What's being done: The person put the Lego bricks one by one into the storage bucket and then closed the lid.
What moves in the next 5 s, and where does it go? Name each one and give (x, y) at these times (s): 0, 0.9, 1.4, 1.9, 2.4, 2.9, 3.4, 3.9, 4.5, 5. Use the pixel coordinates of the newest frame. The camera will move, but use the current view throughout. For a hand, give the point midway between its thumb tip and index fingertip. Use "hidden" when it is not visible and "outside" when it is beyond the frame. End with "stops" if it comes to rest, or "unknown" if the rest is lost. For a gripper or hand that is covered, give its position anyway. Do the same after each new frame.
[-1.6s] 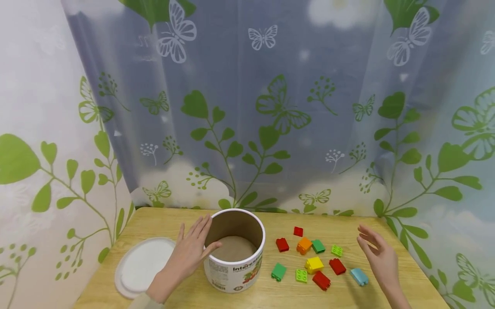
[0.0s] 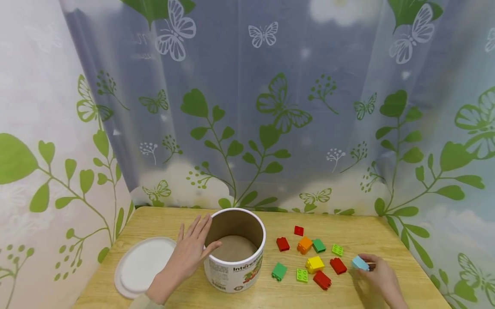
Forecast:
light blue brick: (360, 264) (335, 233) (317, 225) (294, 219) (262, 216) (238, 216) (233, 221) (222, 253) stops
right hand: (352, 258) (327, 230) (311, 223) (289, 217) (258, 214) (237, 213) (232, 217) (234, 212) (252, 210) (282, 213)

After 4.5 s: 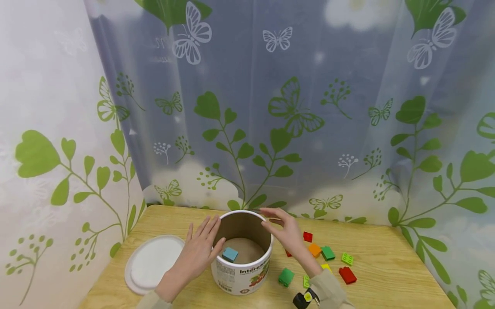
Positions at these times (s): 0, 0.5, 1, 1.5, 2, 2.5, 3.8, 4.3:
red brick: (347, 275) (347, 275) (347, 275) (347, 275) (348, 273) (350, 265) (327, 236) (303, 226)
right hand: (261, 213) (291, 218) (321, 232) (339, 255) (340, 266) (342, 259) (319, 231) (297, 222)

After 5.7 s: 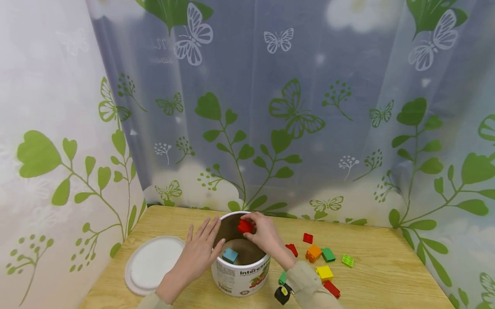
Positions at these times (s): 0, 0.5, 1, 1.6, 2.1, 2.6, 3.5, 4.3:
red brick: (245, 227) (251, 259) stops
lime green brick: (348, 260) (348, 260) (348, 260) (348, 260) (348, 260) (348, 260) (347, 260) (341, 244)
right hand: (243, 223) (246, 216) (263, 209) (288, 213) (319, 221) (339, 239) (339, 255) (332, 239)

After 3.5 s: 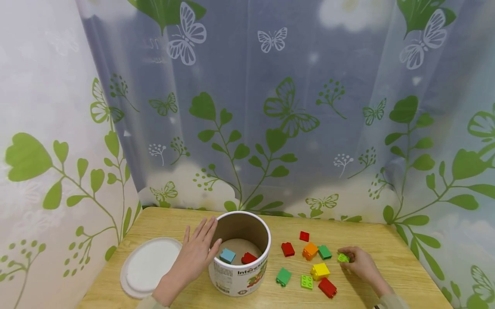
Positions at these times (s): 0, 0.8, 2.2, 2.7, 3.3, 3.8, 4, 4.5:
lime green brick: (343, 257) (336, 242) (290, 217) (266, 215) (245, 223) (238, 229) (238, 232) (241, 253)
right hand: (335, 252) (328, 237) (284, 214) (262, 213) (241, 220) (235, 225) (236, 225) (246, 213)

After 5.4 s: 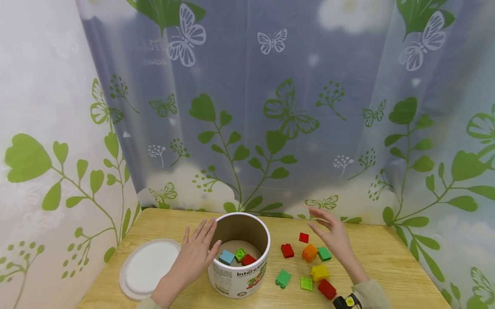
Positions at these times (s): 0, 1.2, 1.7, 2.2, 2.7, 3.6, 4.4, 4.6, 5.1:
green brick: (324, 253) (324, 253) (324, 252) (328, 247) (331, 241) (311, 228) (281, 221) (271, 219) (248, 224)
right hand: (305, 213) (317, 242) (317, 247) (322, 242) (323, 236) (306, 224) (277, 217) (268, 216) (247, 220)

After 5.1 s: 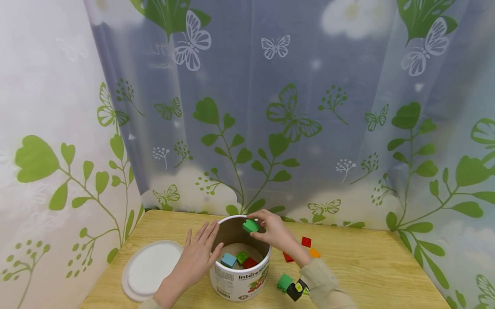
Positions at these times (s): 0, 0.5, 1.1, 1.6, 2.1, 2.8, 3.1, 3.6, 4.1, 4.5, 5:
green brick: (251, 227) (241, 232) (241, 247) stops
yellow brick: (322, 277) (322, 277) (322, 277) (322, 277) (322, 277) (322, 277) (322, 277) (322, 277) (323, 273) (326, 259) (328, 249)
right hand: (249, 222) (239, 227) (237, 222) (254, 215) (275, 215) (309, 229) (314, 245) (314, 267) (315, 266) (317, 254) (319, 243)

